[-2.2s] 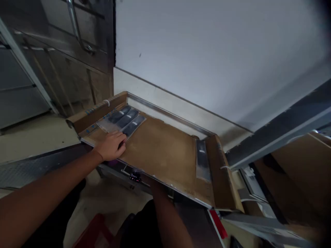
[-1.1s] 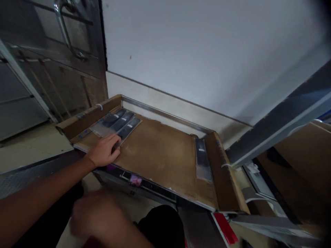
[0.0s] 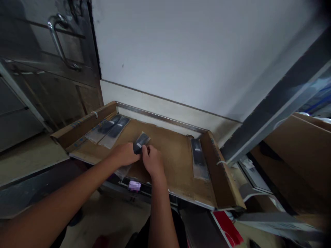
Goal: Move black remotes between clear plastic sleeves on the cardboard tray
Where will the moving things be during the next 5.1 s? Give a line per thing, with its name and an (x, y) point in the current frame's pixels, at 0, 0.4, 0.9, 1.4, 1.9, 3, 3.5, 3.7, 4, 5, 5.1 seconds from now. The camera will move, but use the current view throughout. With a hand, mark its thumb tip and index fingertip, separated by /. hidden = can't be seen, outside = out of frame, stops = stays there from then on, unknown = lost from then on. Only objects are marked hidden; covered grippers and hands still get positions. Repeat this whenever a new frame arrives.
black remote: (139, 145) (147, 142) (144, 141) (154, 138) (171, 139) (176, 144) stops
clear plastic sleeve: (134, 152) (143, 148) (144, 151) (153, 137) (123, 103) (141, 158) (147, 160) (147, 160) (147, 159) (146, 141) (145, 140)
left hand: (140, 154)/(133, 153) (145, 153)/(143, 148) (142, 122)/(141, 133) (151, 111)/(151, 121) (95, 95)/(104, 96) (133, 134)/(132, 126) (144, 144)/(142, 134) (144, 144)/(142, 134) (145, 146)/(142, 133) (136, 133)/(136, 126) (137, 135)/(138, 133)
right hand: (144, 146)/(144, 153) (145, 144)/(144, 145) (144, 145)/(144, 144) (145, 150)/(149, 145) (165, 149)/(168, 151) (144, 157)/(142, 149) (156, 151)/(153, 153) (158, 154)/(158, 159) (149, 150)/(144, 154) (156, 153)/(156, 161) (156, 154)/(156, 160)

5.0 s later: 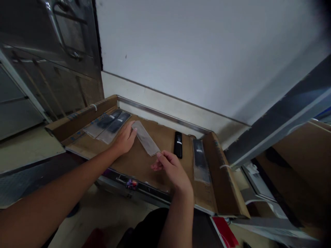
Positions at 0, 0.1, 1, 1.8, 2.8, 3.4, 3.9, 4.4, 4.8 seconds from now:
black remote: (199, 153) (199, 153) (191, 150) (192, 157) (155, 136) (154, 133) (163, 136) (173, 135) (178, 135)
clear plastic sleeve: (201, 161) (201, 161) (192, 152) (191, 161) (155, 143) (143, 113) (124, 98) (136, 123) (143, 137)
left hand: (136, 129)/(136, 122) (137, 132)/(138, 130) (138, 135)/(142, 128) (140, 136)/(142, 130) (148, 116)/(151, 126) (124, 67)/(135, 82) (107, 82)/(115, 86) unknown
right hand: (156, 152)/(155, 160) (156, 152)/(156, 159) (186, 158)/(195, 154) (187, 162)/(192, 162) (150, 150)/(152, 145) (155, 148)/(156, 146) (161, 146)/(164, 146) (170, 145)/(174, 145) (170, 142)/(176, 144)

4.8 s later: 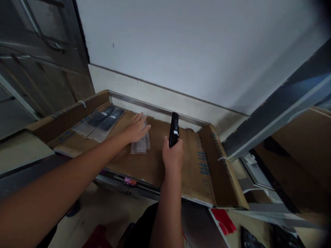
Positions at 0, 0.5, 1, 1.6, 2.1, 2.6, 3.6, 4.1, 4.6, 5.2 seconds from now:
black remote: (175, 136) (175, 136) (175, 136) (175, 136) (175, 136) (177, 132) (201, 149) stops
black remote: (174, 130) (172, 131) (170, 137) (167, 135) (167, 135) (169, 131) (190, 143) (190, 146) stops
left hand: (149, 128)/(146, 119) (153, 128)/(148, 117) (132, 136)/(134, 128) (130, 136)/(130, 133) (131, 136)/(130, 133) stops
right hand: (167, 137)/(173, 139) (166, 139)/(172, 140) (167, 145)/(175, 137) (163, 142)/(160, 136) (157, 143)/(161, 132) (166, 131)/(175, 128) (186, 138)/(187, 135) (175, 144)/(175, 142) (179, 151)/(181, 146) (180, 148)/(179, 144)

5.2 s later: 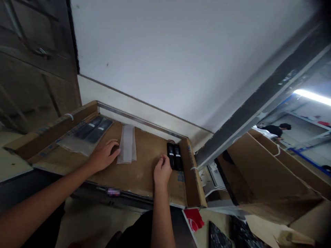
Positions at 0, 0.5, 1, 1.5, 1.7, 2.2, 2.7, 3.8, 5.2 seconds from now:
black remote: (99, 131) (99, 131) (101, 130) (105, 143) (105, 140) (107, 140) (104, 140) outside (72, 244)
clear plastic sleeve: (94, 137) (94, 137) (98, 139) (100, 148) (101, 146) (103, 146) (100, 146) outside outside
left hand: (120, 149)/(119, 147) (119, 150)/(119, 147) (106, 140)/(98, 132) (104, 153)/(101, 148) (103, 152)/(100, 146) (103, 151)/(100, 147) (102, 152)/(100, 147) (63, 223)/(76, 218) (67, 239)/(79, 222)
right hand: (163, 159)/(162, 155) (161, 153)/(159, 150) (159, 154)/(157, 153) (132, 179)/(129, 185) (94, 218)/(95, 207) unknown

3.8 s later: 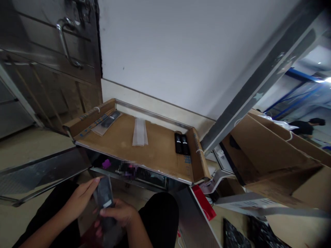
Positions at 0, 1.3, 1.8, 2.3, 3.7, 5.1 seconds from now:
black remote: (106, 201) (105, 198) (108, 195) (111, 193) (102, 189) hidden
clear plastic sleeve: (107, 209) (104, 197) (112, 168) (118, 148) (136, 132) (140, 132)
left hand: (99, 179)/(106, 181) (105, 183)/(110, 178) unknown
right hand: (101, 216)/(94, 213) (92, 230)/(94, 214) unknown

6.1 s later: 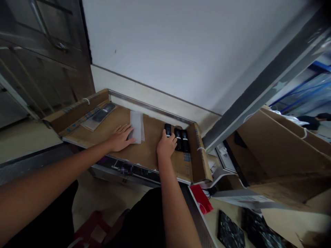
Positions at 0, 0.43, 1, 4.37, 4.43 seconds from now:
black remote: (103, 113) (103, 113) (103, 113) (126, 213) (127, 207)
clear plastic sleeve: (98, 117) (98, 117) (98, 117) (125, 209) (126, 203)
left hand: (135, 138)/(134, 129) (135, 138)/(133, 128) (126, 125)/(125, 117) (101, 172)/(108, 175) (111, 177)/(116, 181)
right hand: (166, 138)/(165, 130) (170, 136)/(168, 136) (160, 135)/(159, 136) (107, 236)/(121, 212) (107, 230)/(120, 208)

